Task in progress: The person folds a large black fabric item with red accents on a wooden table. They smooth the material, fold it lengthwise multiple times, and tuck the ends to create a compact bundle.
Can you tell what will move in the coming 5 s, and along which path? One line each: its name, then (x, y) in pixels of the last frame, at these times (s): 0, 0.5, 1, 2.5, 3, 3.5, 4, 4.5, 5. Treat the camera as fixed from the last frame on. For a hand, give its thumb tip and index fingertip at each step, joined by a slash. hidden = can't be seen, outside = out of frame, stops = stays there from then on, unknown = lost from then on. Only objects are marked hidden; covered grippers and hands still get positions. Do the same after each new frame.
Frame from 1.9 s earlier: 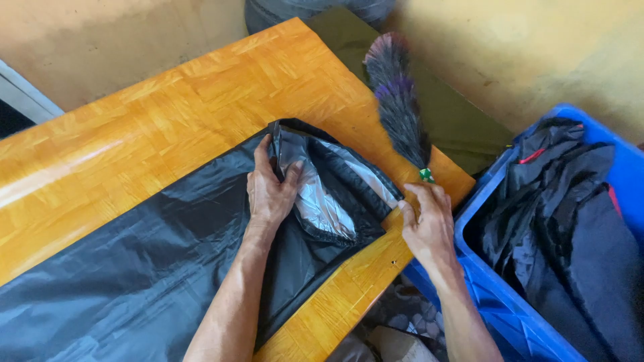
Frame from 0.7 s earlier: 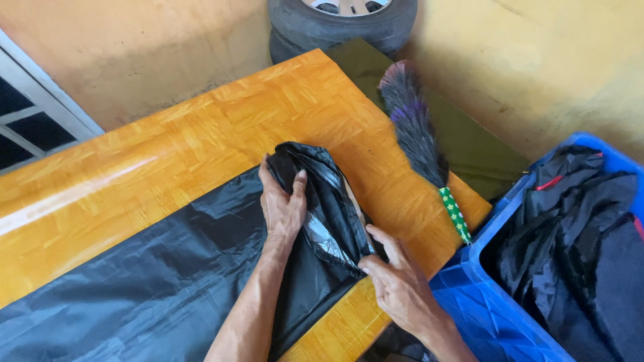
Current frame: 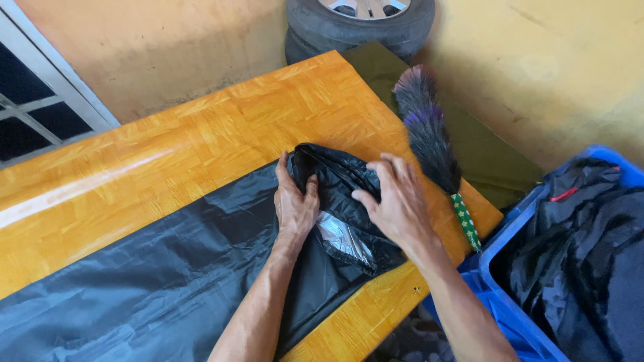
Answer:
black fabric garment with red stripe: (171, 290) (167, 289) (172, 289) (179, 282) (193, 274) stops
left hand: (312, 178)/(284, 152) (301, 166)/(290, 151) (314, 174)/(289, 149) (315, 172)/(302, 156) (318, 175)/(302, 156) (316, 169)/(299, 155) (325, 179)/(298, 151) (333, 195)/(304, 153) (324, 183)/(307, 154)
right hand: (356, 193)/(368, 166) (333, 192)/(342, 182) (369, 171)/(370, 183) (342, 211)/(348, 190) (385, 224)/(377, 224) (395, 246)/(398, 235) (396, 241)/(393, 235) (378, 252)/(377, 242) (362, 242)/(378, 217)

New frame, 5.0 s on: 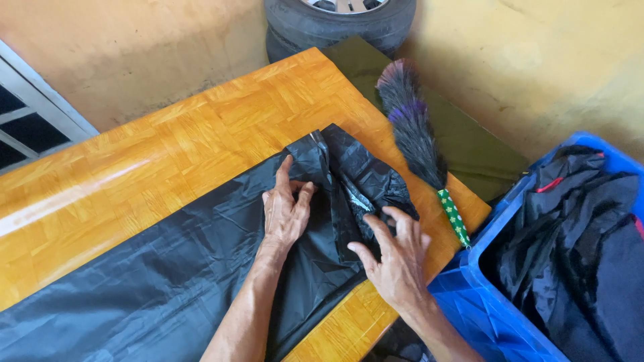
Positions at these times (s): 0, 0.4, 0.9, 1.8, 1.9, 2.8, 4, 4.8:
left hand: (308, 186)/(289, 157) (326, 191)/(286, 157) (303, 187)/(278, 154) (291, 180)/(278, 157) (290, 178)/(279, 154) (307, 178)/(292, 158) (333, 204)/(328, 183) (257, 173)/(236, 167)
right hand: (349, 245)/(364, 219) (334, 260)/(330, 238) (357, 236)/(363, 219) (368, 217)/(373, 212) (366, 217)/(371, 211) (350, 224)/(351, 212) (331, 220)/(344, 187) (278, 178)/(286, 148)

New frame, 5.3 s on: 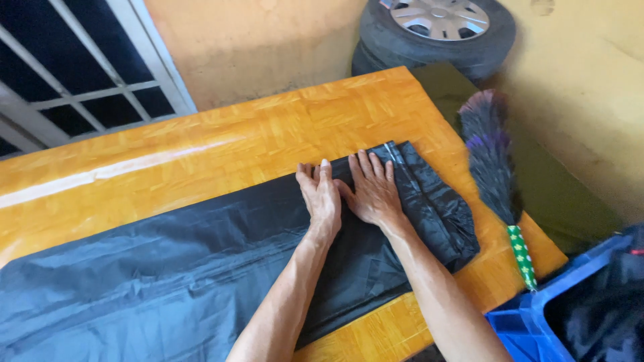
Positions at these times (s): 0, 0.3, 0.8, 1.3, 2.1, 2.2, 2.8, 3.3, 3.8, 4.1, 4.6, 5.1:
black fabric garment with red stripe: (206, 277) (223, 280) (232, 282) (230, 287) (226, 285) (227, 286) (214, 301) (219, 293) (205, 312) outside (192, 341) (209, 271)
left hand: (327, 161)/(302, 164) (313, 191)/(291, 168) (157, 270)/(113, 240) (161, 273)/(110, 241) (97, 296)/(35, 273) (79, 304)/(17, 285) (84, 308)/(9, 284) outside/(191, 337) outside outside (91, 305)/(110, 292) (121, 237)/(136, 226)
right hand: (336, 185)/(352, 158) (335, 182)/(354, 155) (337, 186)/(355, 156) (355, 190)/(373, 155) (363, 233)/(375, 198) (366, 233)/(378, 198) (315, 338)/(291, 332) (303, 325)/(289, 324) (330, 313)/(309, 308) (399, 356)/(342, 340) (301, 213)/(299, 212) (264, 188)/(254, 161)

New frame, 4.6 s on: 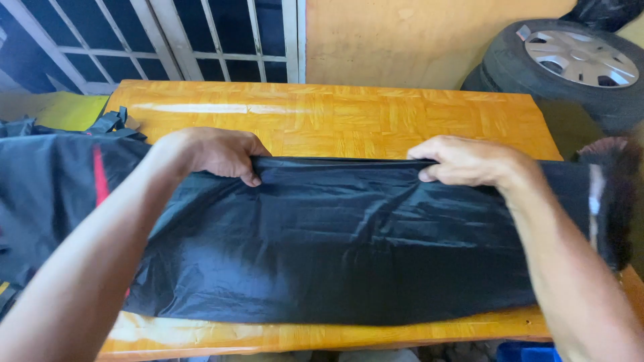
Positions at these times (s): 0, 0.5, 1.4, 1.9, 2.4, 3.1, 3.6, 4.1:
black fabric garment with red stripe: (312, 236) (309, 207) (310, 201) (316, 202) (304, 198) (303, 198) (297, 199) (296, 202)
feather duster with green handle: (624, 196) (624, 196) (624, 196) (624, 196) (624, 196) (570, 182) (393, 190) (494, 191)
left hand: (265, 179)/(270, 179) (258, 157)/(266, 154) (295, 178)/(297, 134) (323, 211)/(304, 175) (321, 212)/(301, 175) (319, 210)/(300, 175) (309, 203)/(302, 177) (308, 205)/(300, 177)
right hand: (424, 171)/(417, 173) (374, 156)/(375, 130) (410, 165)/(428, 145) (432, 158)/(442, 141) (568, 261)/(585, 258) (562, 249)/(581, 210) (431, 264)/(413, 226) (513, 280)/(512, 234)

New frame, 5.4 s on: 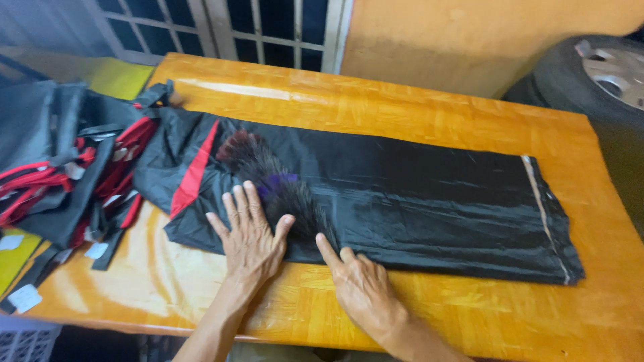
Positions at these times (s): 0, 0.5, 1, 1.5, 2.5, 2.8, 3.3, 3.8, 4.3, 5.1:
black fabric garment with red stripe: (347, 201) (323, 192) (324, 192) (345, 198) (393, 214) (387, 209) (384, 209) (358, 205) (357, 203) (353, 203)
feather duster with green handle: (295, 209) (529, 219) (630, 222) (627, 247) (627, 247) hidden hidden hidden hidden hidden
left hand: (289, 216)/(247, 186) (305, 224)/(271, 189) (305, 221)/(272, 187) (301, 224)/(269, 193) (344, 237)/(307, 207) (329, 232)/(304, 205) (255, 220)/(228, 206) (219, 224)/(214, 208) (215, 235)/(215, 223) (223, 239)/(208, 233)
right hand: (348, 270)/(320, 236) (544, 295)/(536, 256) (596, 268)/(619, 245) (474, 258)/(458, 241) (296, 195)/(296, 175) (291, 186)/(289, 166) (269, 190)/(283, 169) (226, 195)/(232, 170) (225, 195)/(232, 170) (219, 206)/(231, 170)

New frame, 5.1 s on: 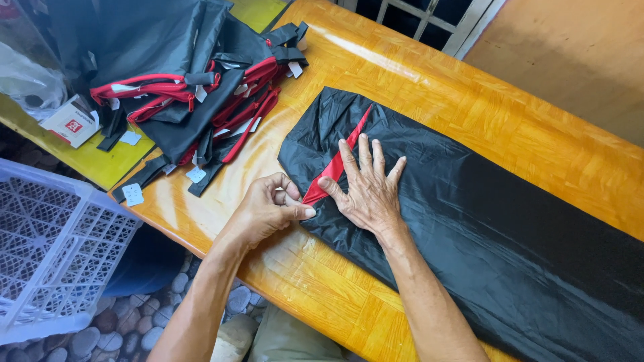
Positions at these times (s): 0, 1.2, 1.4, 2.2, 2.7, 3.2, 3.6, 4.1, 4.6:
black fabric garment with red stripe: (468, 233) (467, 234) (467, 235) (468, 235) (468, 235) (467, 235) (468, 236) (477, 239) (480, 241)
left hand: (311, 213)/(297, 199) (307, 211)/(299, 197) (307, 212)/(299, 199) (299, 211)/(298, 201) (309, 222)/(298, 206) (299, 221)/(298, 207) (316, 222)/(312, 213) (363, 150)/(362, 133) (375, 127)/(370, 101)
right hand: (320, 179)/(341, 143) (312, 190)/(341, 141) (315, 186)/(341, 142) (317, 184)/(340, 142) (317, 181)/(340, 142) (312, 184)/(340, 144) (313, 187)/(340, 145) (315, 188)/(350, 141) (314, 183)/(352, 136)

